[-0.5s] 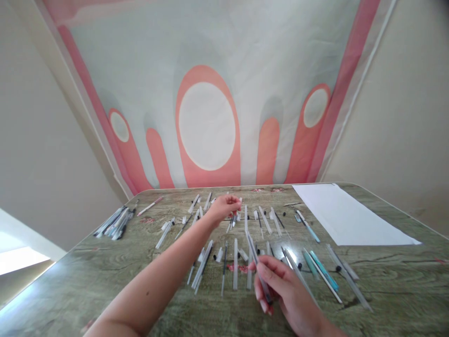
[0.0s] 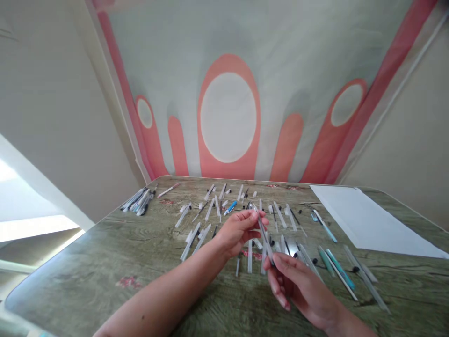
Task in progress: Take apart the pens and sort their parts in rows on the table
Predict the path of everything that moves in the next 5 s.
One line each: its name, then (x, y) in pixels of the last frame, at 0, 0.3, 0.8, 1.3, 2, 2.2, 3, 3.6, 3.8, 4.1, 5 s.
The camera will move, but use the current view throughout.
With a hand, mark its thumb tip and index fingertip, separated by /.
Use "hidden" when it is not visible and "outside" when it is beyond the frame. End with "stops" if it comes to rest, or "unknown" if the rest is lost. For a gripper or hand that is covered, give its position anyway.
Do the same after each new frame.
clear pen barrel: (267, 242) (264, 234) (266, 231) (263, 229) (263, 225) stops
left hand: (259, 215)/(265, 218) (257, 216)/(264, 217) (263, 226)/(267, 226) (265, 225)/(266, 226) (262, 223)/(265, 222) (263, 224)/(267, 224) (263, 222)/(265, 223) (264, 221)/(259, 227) (268, 227)/(270, 229) (267, 227)/(268, 229) (264, 223)/(266, 228)
right hand: (276, 258)/(267, 270) (276, 259)/(271, 272) (279, 259)/(274, 270) (277, 256)/(274, 271) (281, 253)/(279, 266) (281, 255)/(280, 270) (279, 255)/(274, 272) (275, 259)/(279, 272) (277, 256)/(275, 272) (277, 253)/(272, 267) (278, 253)/(282, 266)

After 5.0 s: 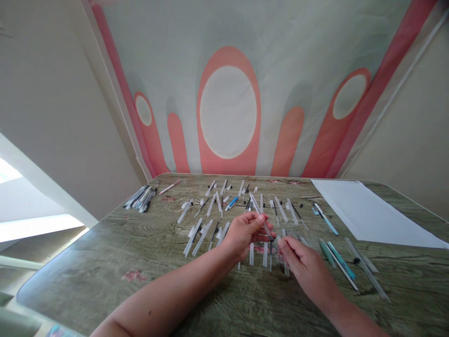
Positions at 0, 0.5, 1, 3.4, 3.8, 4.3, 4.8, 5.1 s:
clear pen barrel: (262, 218) (301, 228) (314, 245) (317, 249) stops
left hand: (265, 216)/(267, 221) (281, 235)/(274, 241) (284, 250)/(281, 247) (282, 238)/(279, 246) (281, 235)/(275, 251) (282, 238)/(275, 252) (281, 237)/(275, 249) (279, 233)/(274, 249)
right hand: (279, 245)/(283, 258) (306, 226)/(300, 227) (304, 229)/(314, 257) (304, 234)/(312, 261) stops

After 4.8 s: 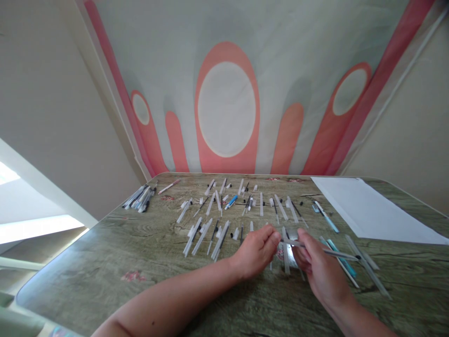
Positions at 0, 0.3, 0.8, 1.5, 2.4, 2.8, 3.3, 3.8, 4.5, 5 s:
small black pen end plug: hidden hidden hidden hidden hidden hidden hidden (278, 233) (276, 231) (259, 182)
left hand: (281, 236)/(275, 248) (279, 232)/(274, 248) (280, 236)/(278, 247) (282, 238)/(279, 242) (280, 234)/(273, 253) (281, 236)/(279, 243) (282, 238)/(279, 241) (280, 233)/(276, 235) (276, 233)/(274, 229) (260, 184)/(260, 183)

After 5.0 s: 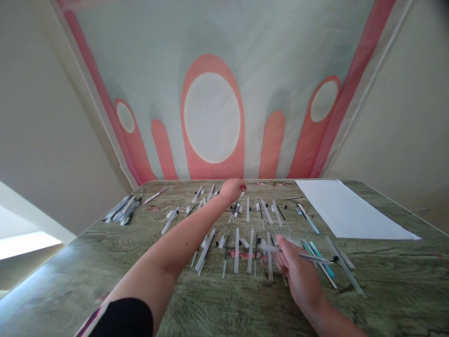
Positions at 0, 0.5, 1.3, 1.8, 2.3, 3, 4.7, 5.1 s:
clear pen barrel: (295, 254) (304, 245) (290, 253) (269, 237) (300, 227) (262, 241) (246, 191) (248, 192)
black ink refill: hidden hidden hidden hidden (267, 239) (261, 256) hidden hidden
left hand: (245, 190)/(246, 190) (256, 192)/(254, 188) (266, 252)/(265, 257) (257, 248)/(267, 258) (251, 256)/(251, 260) (262, 258)/(259, 262) (248, 193)/(247, 194) unknown
right hand: (280, 240)/(289, 264) (280, 236)/(286, 260) (275, 240)/(278, 259) (276, 239)/(271, 236) (304, 225)/(299, 225) (262, 248)/(257, 246) stops

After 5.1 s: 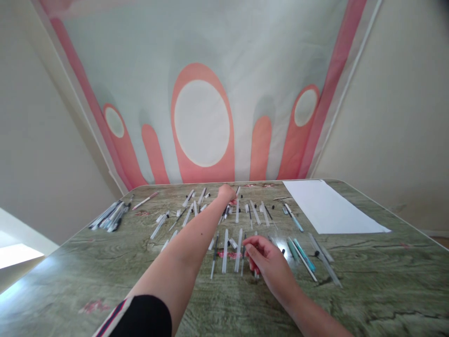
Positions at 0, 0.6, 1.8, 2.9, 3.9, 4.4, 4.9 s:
clear pen with black end: hidden hidden hidden hidden (112, 220) (120, 207) (129, 192)
right hand: (248, 245)/(245, 247) (247, 246)/(244, 248) (247, 246)/(244, 248) (245, 252)/(244, 252) stops

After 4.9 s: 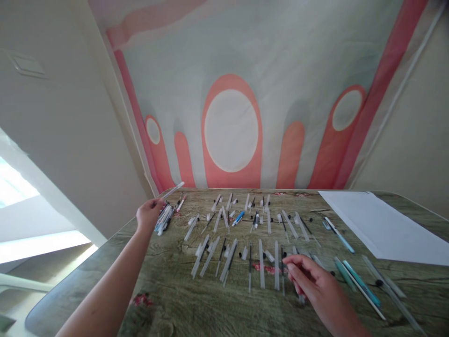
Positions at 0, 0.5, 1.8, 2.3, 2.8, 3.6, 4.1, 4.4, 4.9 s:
clear pen with black end: (168, 193) (284, 255) (312, 262) (311, 264) (337, 253) (317, 263) (316, 262) (328, 244) (308, 260)
left hand: (170, 200)/(171, 201) (287, 244)/(278, 245) (314, 276)/(322, 272) (314, 278)/(321, 273) (309, 290)/(309, 271) (290, 198)/(286, 195) (292, 195)/(289, 193) (289, 243)/(288, 234) (273, 246)/(271, 247)
right hand: (291, 266)/(287, 264) (293, 272)/(279, 268) (308, 264)/(294, 271) (311, 262)/(292, 272) (342, 244)/(328, 253) (314, 248)/(306, 268) (316, 245)/(307, 262) (325, 242)/(315, 238) (300, 256)/(291, 248)

